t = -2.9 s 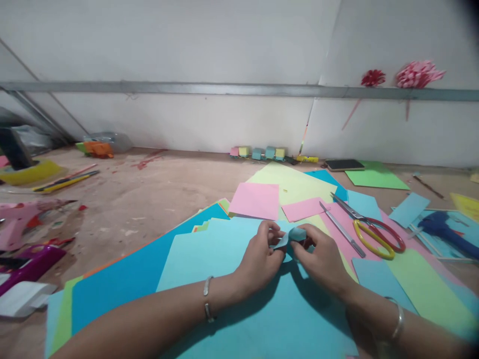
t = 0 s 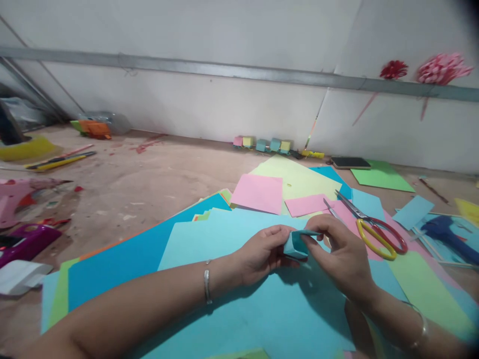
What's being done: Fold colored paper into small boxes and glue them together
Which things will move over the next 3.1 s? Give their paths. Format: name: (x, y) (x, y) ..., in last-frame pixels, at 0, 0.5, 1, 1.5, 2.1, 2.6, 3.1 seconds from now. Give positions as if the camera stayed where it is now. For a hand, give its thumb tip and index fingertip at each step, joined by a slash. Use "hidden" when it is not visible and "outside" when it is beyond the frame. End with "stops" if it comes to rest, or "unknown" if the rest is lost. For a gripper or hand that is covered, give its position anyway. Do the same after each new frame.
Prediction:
small folded light blue paper box: (298, 245) (296, 245) (295, 245) (300, 256) (303, 260) stops
left hand: (296, 228)/(300, 238) (295, 229)/(298, 237) (296, 231)/(303, 236) (304, 242)/(297, 250) (303, 239)/(308, 252) (301, 239)/(303, 256) (303, 244)/(304, 253)
right hand: (307, 235)/(309, 238) (315, 240)/(302, 241) (310, 236)/(301, 239) (308, 245)/(309, 252) (317, 240)/(317, 261) (315, 243)/(313, 263) (319, 247)/(313, 262)

